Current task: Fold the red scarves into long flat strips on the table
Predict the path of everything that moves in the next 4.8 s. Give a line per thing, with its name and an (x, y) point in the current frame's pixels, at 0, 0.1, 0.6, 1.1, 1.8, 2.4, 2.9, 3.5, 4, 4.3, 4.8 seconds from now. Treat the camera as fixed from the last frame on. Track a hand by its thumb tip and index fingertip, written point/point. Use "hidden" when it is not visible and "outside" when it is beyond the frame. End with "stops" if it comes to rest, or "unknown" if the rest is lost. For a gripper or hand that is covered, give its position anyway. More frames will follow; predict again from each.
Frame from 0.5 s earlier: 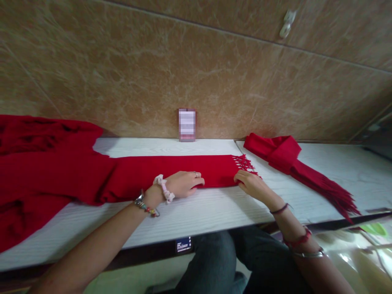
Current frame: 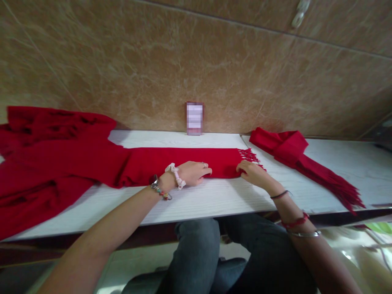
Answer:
right hand: (244, 172)/(237, 174) (243, 172)/(236, 173) (238, 172)/(224, 167) stops

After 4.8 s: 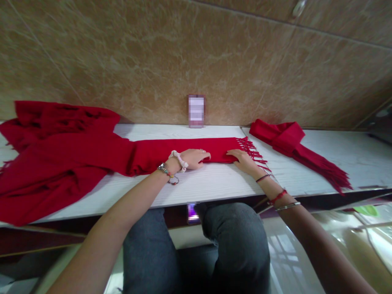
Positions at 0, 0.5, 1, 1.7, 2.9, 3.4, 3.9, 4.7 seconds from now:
left hand: (202, 163)/(208, 161) (202, 163)/(208, 161) (197, 166)/(203, 164) (200, 165)/(202, 165) (204, 167)/(199, 165) (199, 167)/(199, 166) (206, 164)/(204, 152) (203, 161)/(200, 149)
right hand: (237, 161)/(225, 155) (237, 161)/(225, 155) (244, 161)/(231, 156) (223, 164)/(218, 164) (223, 163)/(217, 163) (223, 163)/(218, 163) (213, 164)/(210, 154) (213, 164)/(209, 154)

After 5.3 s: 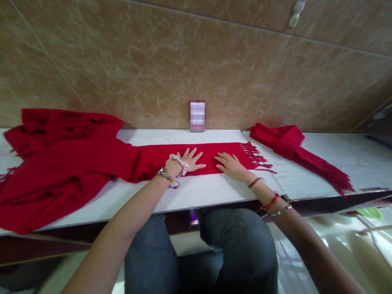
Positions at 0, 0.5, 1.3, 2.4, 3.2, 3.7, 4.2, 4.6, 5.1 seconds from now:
right hand: (217, 166)/(214, 158) (217, 160)/(214, 153) (222, 151)/(223, 144) (214, 152)/(213, 146) (214, 152)/(213, 146) (208, 149)/(207, 141) (232, 149)/(233, 144) (216, 151)/(214, 143) (208, 153)/(207, 144)

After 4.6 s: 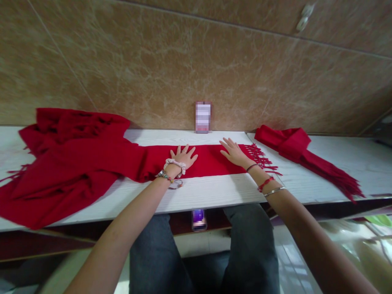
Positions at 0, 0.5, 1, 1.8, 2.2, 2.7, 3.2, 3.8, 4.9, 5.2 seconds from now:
right hand: (221, 153)/(219, 144) (213, 154)/(212, 145) (240, 152)/(239, 146) (249, 148)/(246, 143) (238, 150)/(241, 149) (234, 145)/(235, 143) (240, 146)/(241, 143) (253, 152)/(255, 149) (256, 158)/(254, 154) (256, 162)/(255, 159)

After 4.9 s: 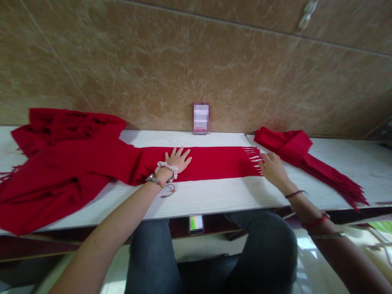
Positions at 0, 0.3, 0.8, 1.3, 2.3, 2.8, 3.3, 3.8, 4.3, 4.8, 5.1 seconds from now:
right hand: (254, 161)/(253, 157) (254, 165)/(254, 162) (223, 155)/(221, 147) (243, 152)/(244, 148) (235, 151)/(233, 145) (251, 148)/(250, 146) (248, 149)/(245, 149) (243, 146)/(240, 147) (245, 146)/(242, 146) (247, 145)/(245, 145) (232, 153)/(229, 147)

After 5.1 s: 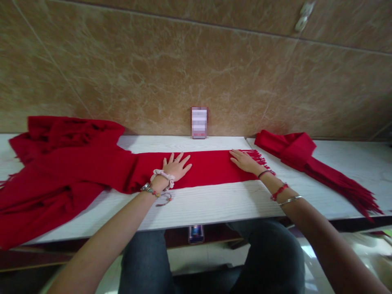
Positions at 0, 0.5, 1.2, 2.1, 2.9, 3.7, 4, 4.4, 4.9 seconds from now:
right hand: (233, 158)/(230, 151) (223, 162)/(221, 152) (225, 172)/(222, 160) (216, 184)/(211, 178) (216, 182)/(214, 182) (221, 182)/(216, 171) (242, 179)/(237, 169) (207, 164)/(206, 154) (238, 155)/(238, 150)

